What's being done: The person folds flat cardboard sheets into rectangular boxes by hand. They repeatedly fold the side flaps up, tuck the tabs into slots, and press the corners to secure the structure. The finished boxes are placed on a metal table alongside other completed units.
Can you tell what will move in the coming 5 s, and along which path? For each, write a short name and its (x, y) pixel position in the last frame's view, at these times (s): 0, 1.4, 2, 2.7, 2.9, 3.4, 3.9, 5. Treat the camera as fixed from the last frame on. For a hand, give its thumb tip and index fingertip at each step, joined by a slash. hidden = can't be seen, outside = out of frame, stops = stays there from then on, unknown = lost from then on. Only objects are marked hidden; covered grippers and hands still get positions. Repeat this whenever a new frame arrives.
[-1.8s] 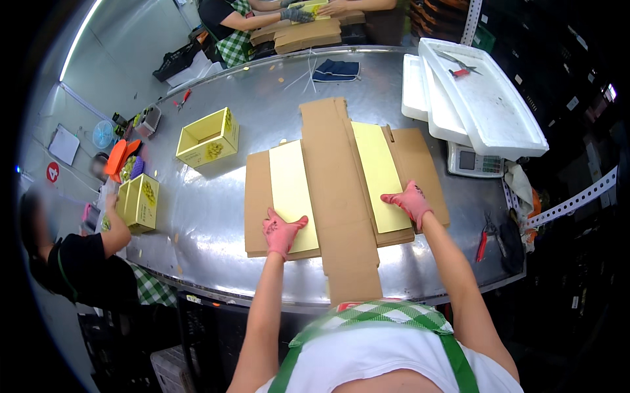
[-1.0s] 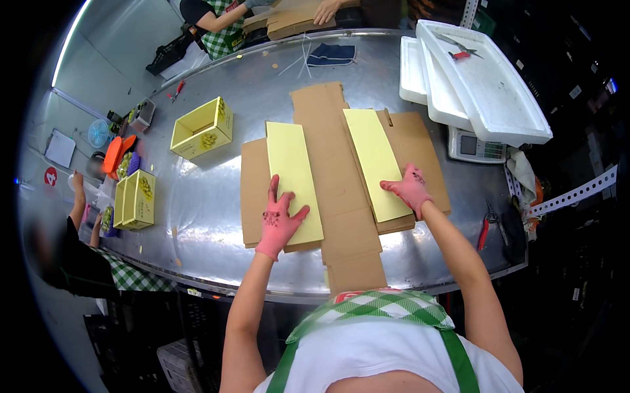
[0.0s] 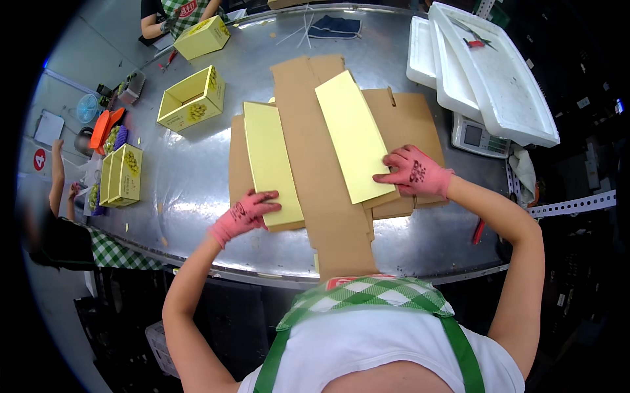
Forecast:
yellow cardboard box: (317, 162) (329, 180) (333, 177) (333, 169) (333, 168) (332, 171) (325, 173) (338, 171)
left hand: (264, 224)/(278, 206) (311, 261)/(330, 241) (324, 226)/(319, 214) (325, 233)/(310, 221) (322, 237)/(326, 227) (341, 246)/(357, 213) (330, 243)/(357, 218) (333, 237)/(357, 224)
right hand: (397, 181)/(376, 176) (364, 253)/(340, 248) (360, 222)/(374, 192) (361, 232)/(360, 216) (360, 229)/(347, 216) (360, 230)/(373, 171) (358, 229)/(365, 175) (399, 191)/(391, 190)

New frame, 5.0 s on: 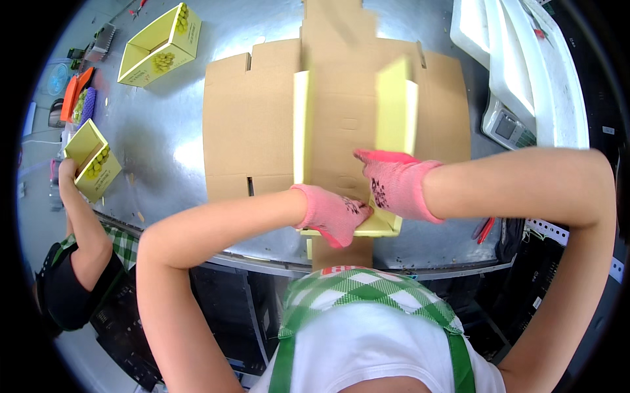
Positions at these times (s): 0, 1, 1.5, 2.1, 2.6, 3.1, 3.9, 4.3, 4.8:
yellow cardboard box: (346, 147) (364, 161) (362, 153) (358, 153) (361, 159) (357, 157) (361, 155) (363, 160) (394, 157)
left hand: (334, 234)/(362, 211) (344, 258)/(378, 224) (334, 253)/(379, 224) (354, 249)/(389, 227) (356, 253)/(390, 228) (372, 246)/(396, 207) (327, 182)/(325, 161) (323, 195)/(324, 176) (283, 185)/(289, 149)
right hand: (421, 189)/(410, 182) (421, 218)/(412, 214) (395, 205)/(386, 194) (403, 193)/(399, 166) (403, 217)/(396, 199) (413, 207)/(405, 191) (365, 247)/(340, 219) (366, 244)/(336, 222) (474, 195)/(468, 155)

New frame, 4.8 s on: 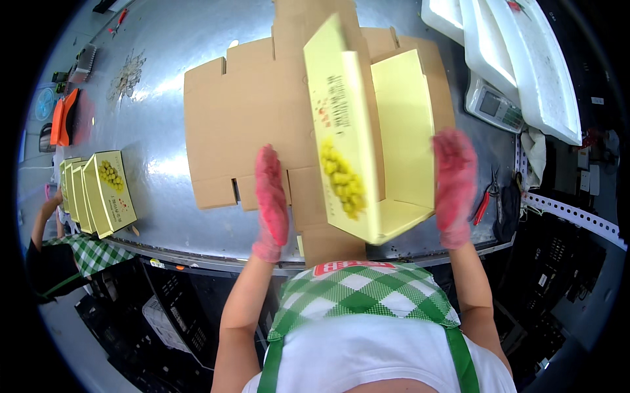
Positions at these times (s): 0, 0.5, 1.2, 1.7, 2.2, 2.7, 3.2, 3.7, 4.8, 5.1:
yellow cardboard box: (374, 142) (342, 150) (346, 142) (350, 211) (345, 211) (352, 219) (346, 215) (340, 206) (332, 207) (330, 208)
left hand: (263, 181)/(268, 146) (274, 172)/(281, 145) (316, 72)/(299, 50) (333, 152)/(333, 140) (329, 154)/(330, 143) (323, 169)/(314, 134) (324, 149)/(321, 111) (352, 140)/(339, 100) (329, 124)/(335, 102) (336, 135)/(334, 97)
right hand: (461, 172)/(451, 132) (456, 160)/(445, 138) (377, 78)/(377, 58) (356, 148)/(343, 139) (353, 59)/(332, 86) (362, 179)/(341, 117) (360, 134)/(355, 120) (370, 124)/(359, 112) (369, 80)/(338, 72) (361, 81)/(354, 73)

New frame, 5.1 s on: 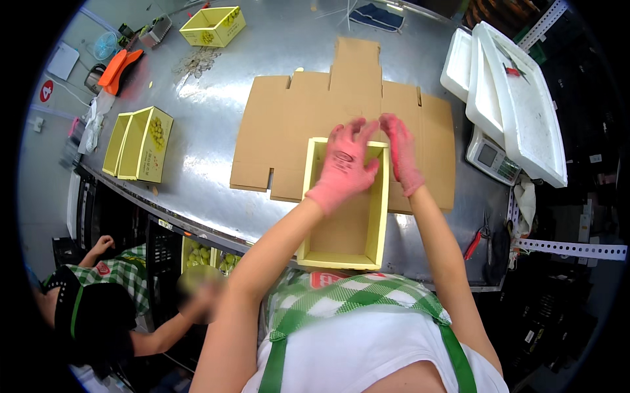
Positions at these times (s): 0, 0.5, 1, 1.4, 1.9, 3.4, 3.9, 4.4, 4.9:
yellow cardboard box: (345, 208) (349, 206) (345, 206) (346, 208) (354, 201) (223, 84) (202, 62) stops
yellow cardboard box: (346, 113) (346, 113) (346, 113) (346, 113) (346, 113) (346, 113) (344, 137) (349, 138) (345, 144)
left hand: (362, 150)/(366, 123) (302, 137)/(328, 146) (301, 138)/(330, 140) (235, 132)/(251, 121) (304, 121)/(325, 114) (207, 96)/(215, 97) (255, 142)/(232, 133) (231, 155)/(212, 146) (294, 163)/(283, 133)
right hand: (386, 118)/(382, 113) (332, 152)/(322, 127) (328, 149)/(316, 131) (329, 149)/(317, 133) (338, 143)/(335, 124) (372, 169)/(367, 161) (422, 181)/(434, 174) (442, 172)/(451, 177) (399, 167)/(408, 159)

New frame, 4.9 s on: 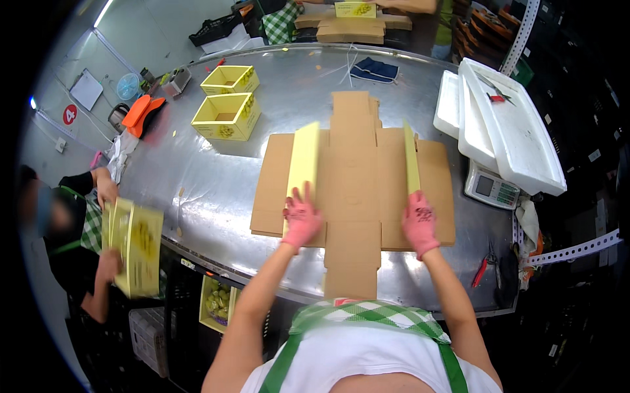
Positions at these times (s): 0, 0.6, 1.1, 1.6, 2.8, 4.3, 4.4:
yellow cardboard box: (353, 192) (354, 189) (352, 189) (358, 193) (361, 195) (358, 175) (358, 174)
left hand: (310, 210)/(299, 184) (318, 203)/(283, 182) (338, 233)/(336, 216) (302, 239)/(317, 223) (343, 270)/(369, 254) (339, 207)/(323, 180) (340, 207)/(324, 180)
right hand: (403, 209)/(410, 200) (401, 204)/(413, 195) (381, 202)/(376, 182) (415, 221)/(401, 213) (400, 257)/(392, 246) (371, 211)/(393, 186) (372, 210)/(393, 186)

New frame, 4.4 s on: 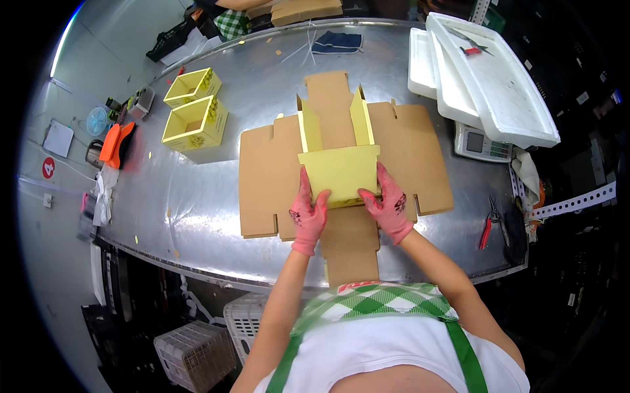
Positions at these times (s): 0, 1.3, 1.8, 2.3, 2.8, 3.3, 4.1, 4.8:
yellow cardboard box: (337, 155) (341, 170) (348, 176) (346, 186) (343, 182) (342, 176) (350, 182) (350, 188)
left hand: (325, 193)/(302, 170) (339, 234)/(324, 218) (351, 242)/(365, 224) (344, 257)/(370, 230) (346, 255)/(371, 231) (313, 212)/(300, 187) (326, 225)/(319, 206) (311, 207)/(311, 192)
right hand: (358, 191)/(376, 162) (363, 226)/(369, 215) (378, 234)/(390, 193) (376, 245)/(379, 207) (375, 230)/(375, 198) (349, 240)/(335, 211) (357, 242)/(345, 239) (399, 203)/(396, 185)

